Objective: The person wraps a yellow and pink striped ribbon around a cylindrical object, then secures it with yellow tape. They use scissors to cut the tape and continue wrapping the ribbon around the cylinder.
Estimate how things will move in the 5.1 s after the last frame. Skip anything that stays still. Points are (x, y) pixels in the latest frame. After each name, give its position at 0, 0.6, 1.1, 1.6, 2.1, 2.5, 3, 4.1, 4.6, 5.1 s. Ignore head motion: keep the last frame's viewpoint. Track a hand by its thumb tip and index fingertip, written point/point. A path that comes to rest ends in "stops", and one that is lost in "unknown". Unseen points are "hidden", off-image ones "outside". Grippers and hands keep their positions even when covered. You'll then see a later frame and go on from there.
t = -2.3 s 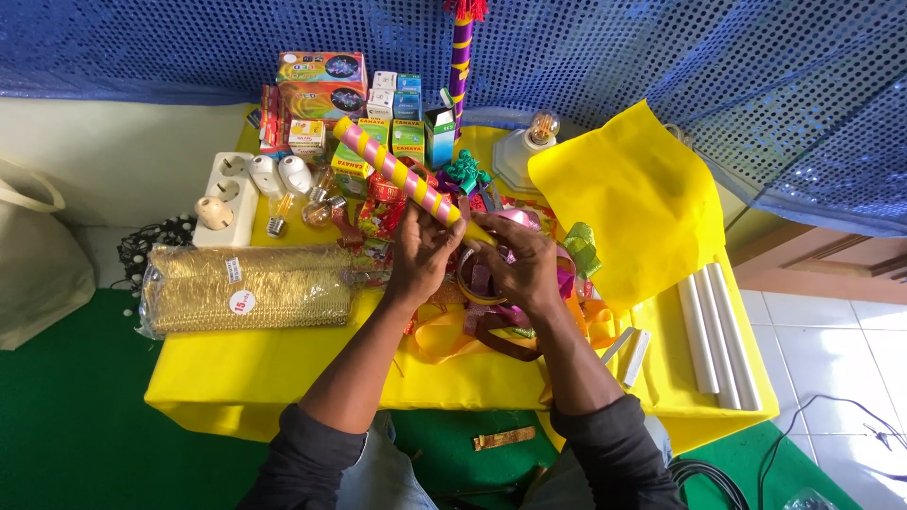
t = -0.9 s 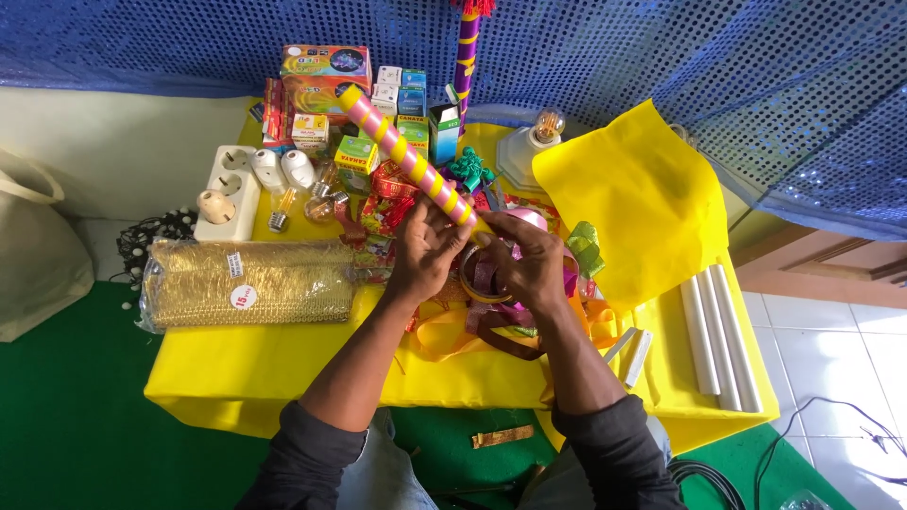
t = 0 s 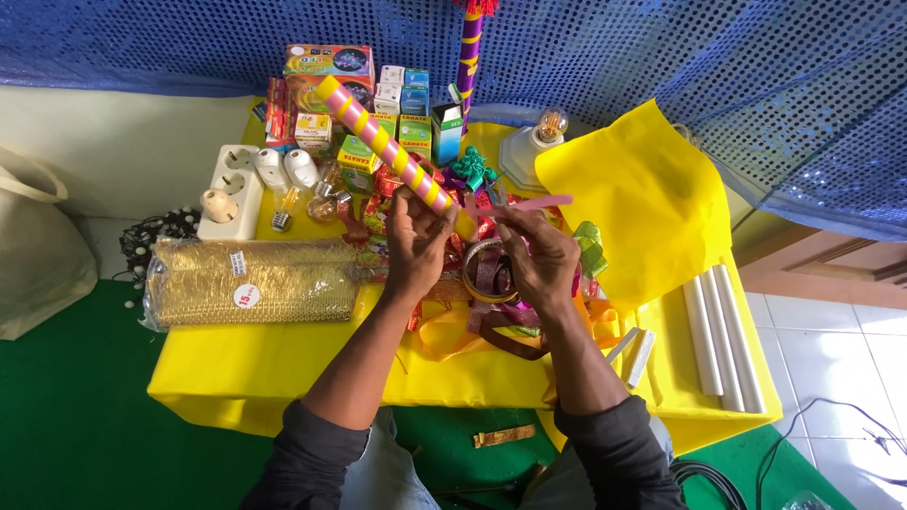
yellow tube wrapped with pink ribbon: (398, 159) (377, 187) (376, 195) (374, 207) (381, 211) (387, 216) (391, 204) (383, 203) (372, 205) (384, 193)
left hand: (457, 210)/(433, 191) (472, 220)/(449, 214) (468, 218)/(448, 226) (430, 202)/(426, 214) (439, 215)/(431, 222) (454, 227)/(433, 220) (475, 226)/(452, 236) (473, 218)/(449, 233) (461, 223)/(443, 238) (463, 219)/(452, 213)
right hand: (498, 229)/(500, 211) (476, 241)/(474, 234) (474, 242)/(468, 234) (457, 264)/(472, 206) (459, 261)/(461, 225) (473, 254)/(469, 246) (501, 231)/(489, 234) (483, 237)/(481, 239) (467, 244)/(465, 243) (465, 245)/(474, 228)

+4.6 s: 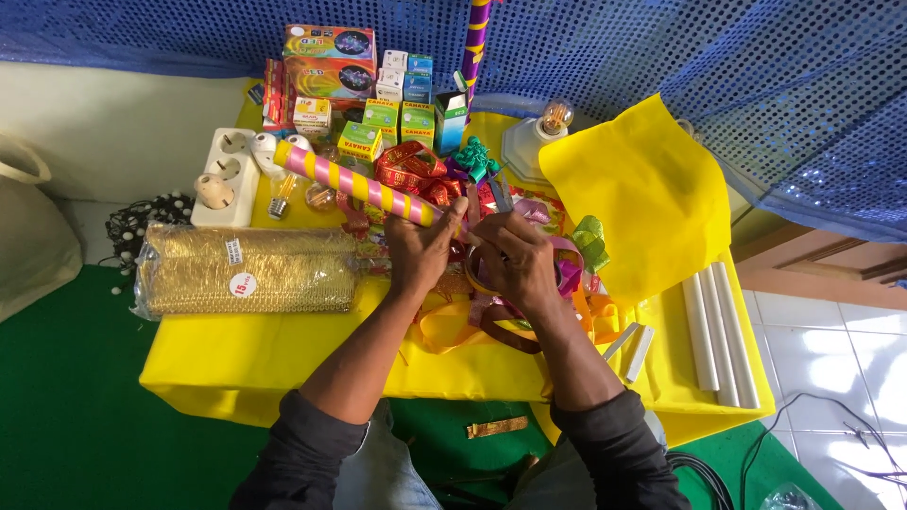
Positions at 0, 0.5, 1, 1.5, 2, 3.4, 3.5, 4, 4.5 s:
yellow tube wrapped with pink ribbon: (374, 193) (386, 181) (405, 171) (400, 172) (392, 178) (407, 171) stops
left hand: (464, 214)/(446, 228) (467, 210)/(455, 203) (472, 216)/(461, 186) (473, 215)/(461, 185) (474, 217)/(464, 184) (486, 229)/(479, 202) (488, 230)/(479, 202) (483, 232)/(478, 210) (480, 233)/(469, 217)
right hand: (471, 235)/(468, 234) (469, 236)/(478, 219) (489, 224)/(489, 213) (509, 212)/(495, 205) (502, 217)/(501, 208) (495, 220)/(495, 228) (497, 220)/(496, 230) (504, 214)/(499, 224) (494, 220)/(492, 230)

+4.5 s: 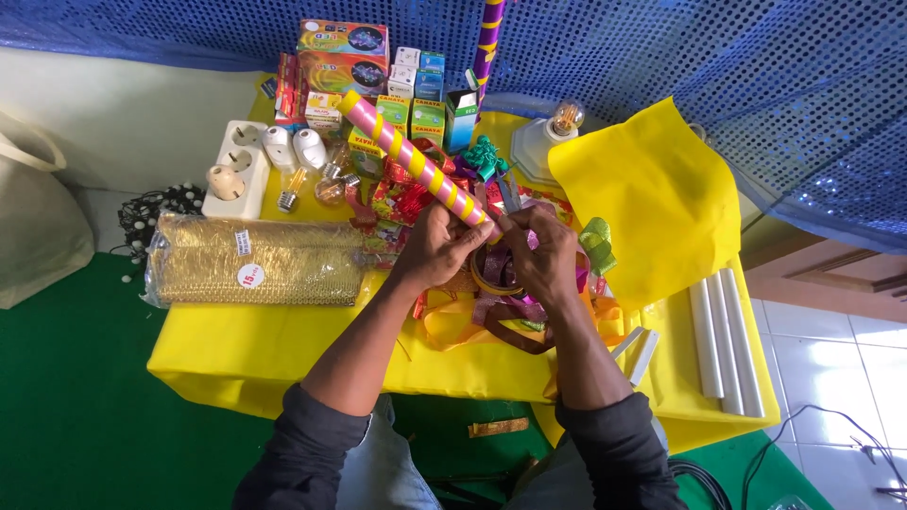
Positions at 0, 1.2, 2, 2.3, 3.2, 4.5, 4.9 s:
yellow tube wrapped with pink ribbon: (421, 167) (428, 144) (403, 150) (403, 147) (413, 149) (421, 149) (432, 150)
left hand: (488, 232)/(477, 216) (491, 215)/(482, 195) (465, 203)/(461, 172) (463, 207)/(463, 170) (472, 221)/(478, 178) (481, 226)/(489, 186) (483, 231)/(493, 188)
right hand: (503, 219)/(500, 230) (485, 233)/(492, 218) (482, 232)/(482, 218) (492, 228)/(489, 216) (501, 231)/(498, 226) (505, 220)/(500, 222) (507, 219)/(506, 229)

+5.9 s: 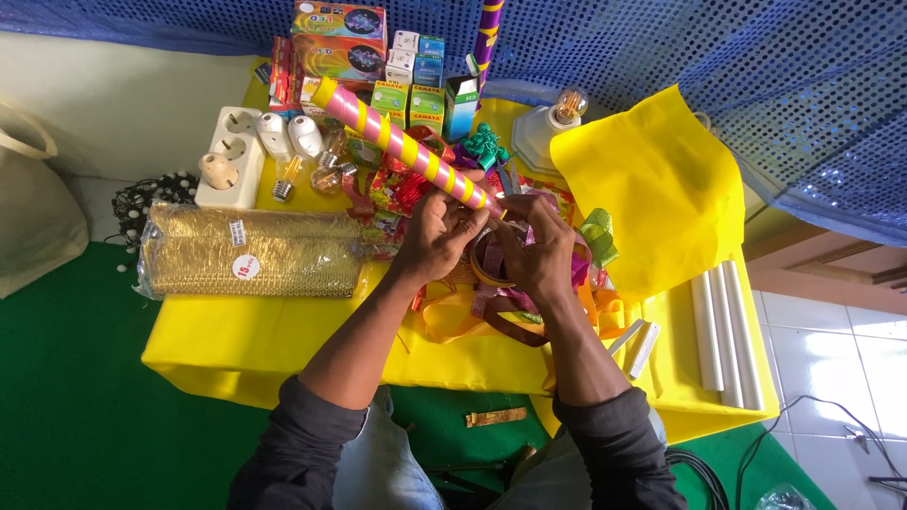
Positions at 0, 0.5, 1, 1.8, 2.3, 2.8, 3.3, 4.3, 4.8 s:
yellow tube wrapped with pink ribbon: (411, 153) (401, 144) (303, 122) (308, 120) (310, 115) (323, 111) (329, 110) (330, 114) (371, 106)
yellow tape roll: (495, 259) (495, 259) (495, 259) (495, 259) (495, 259) (495, 259) (496, 254) (460, 185) (490, 169)
left hand: (490, 219)/(486, 183) (485, 213)/(478, 181) (403, 159)/(390, 128) (403, 158)/(389, 128) (407, 159)/(392, 129) (418, 165)/(403, 134) (423, 167)/(410, 138) (410, 169)/(404, 130) (441, 186)/(430, 156)
right hand: (489, 218)/(496, 203) (481, 222)/(490, 201) (510, 206)/(507, 200) (516, 200)/(511, 207) (523, 198)/(516, 204) (524, 196)/(516, 202) (476, 284)/(484, 268) (489, 191)/(475, 187) (524, 171)/(507, 160)

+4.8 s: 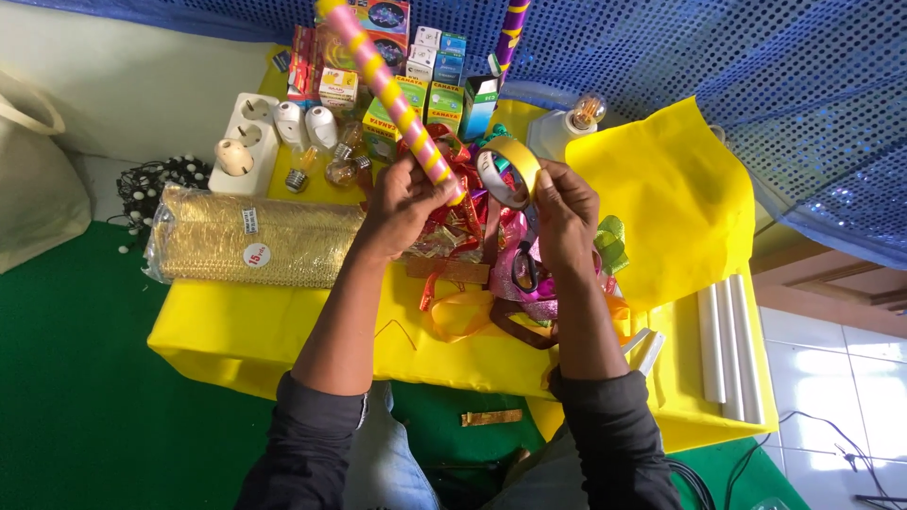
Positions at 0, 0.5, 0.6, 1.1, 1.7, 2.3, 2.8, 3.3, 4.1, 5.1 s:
yellow tube wrapped with pink ribbon: (394, 102) (436, 149) (442, 162) (446, 172) (448, 174) (451, 181) stops
yellow tape roll: (509, 171) (519, 169) (521, 170) (511, 172) (510, 173) (477, 180) (478, 176) (475, 187) (481, 190) (477, 196)
left hand: (459, 185)/(448, 155) (449, 243)/(435, 224) (454, 250)/(436, 230) (442, 249)/(431, 214) (464, 243)/(419, 192) (478, 208)/(461, 147) (467, 184)/(458, 146) (468, 195)/(470, 174) (462, 197)/(456, 183) (455, 211)/(457, 202)
right hand: (542, 175)/(525, 164) (553, 173)/(536, 159) (554, 175)/(539, 160) (544, 176)/(528, 163) (540, 177)/(524, 164) (503, 201)/(492, 189) (493, 202)/(498, 171) (488, 207)/(493, 177) (497, 205)/(498, 165) (489, 211)/(489, 183)

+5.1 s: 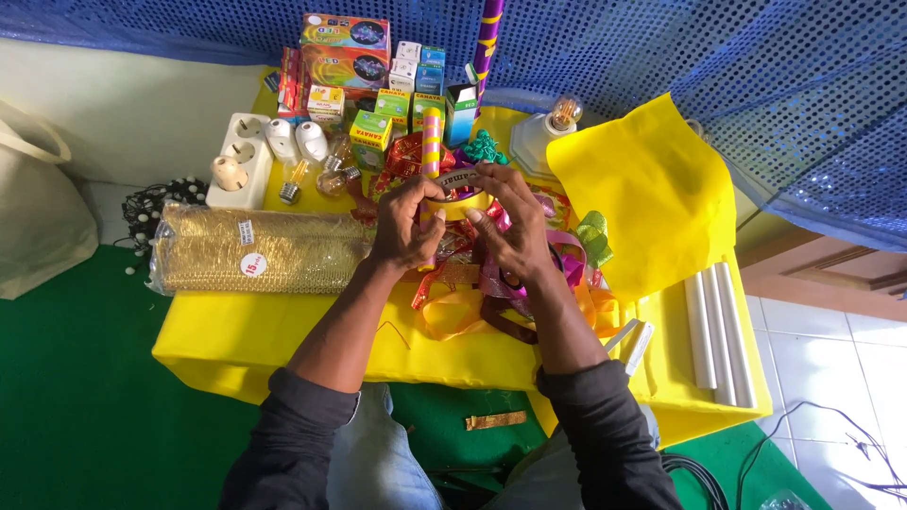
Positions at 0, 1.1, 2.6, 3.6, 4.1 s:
yellow tape roll: (459, 195) (462, 195) (498, 202) (485, 215) (478, 219)
left hand: (440, 212)/(442, 203) (430, 214)/(440, 210) (467, 212)/(477, 196) (462, 204)/(458, 216) (439, 211)/(450, 221)
right hand: (470, 209)/(468, 182) (474, 206)/(470, 183) (516, 189)/(501, 168) (501, 196)/(485, 177) (511, 187)/(488, 179)

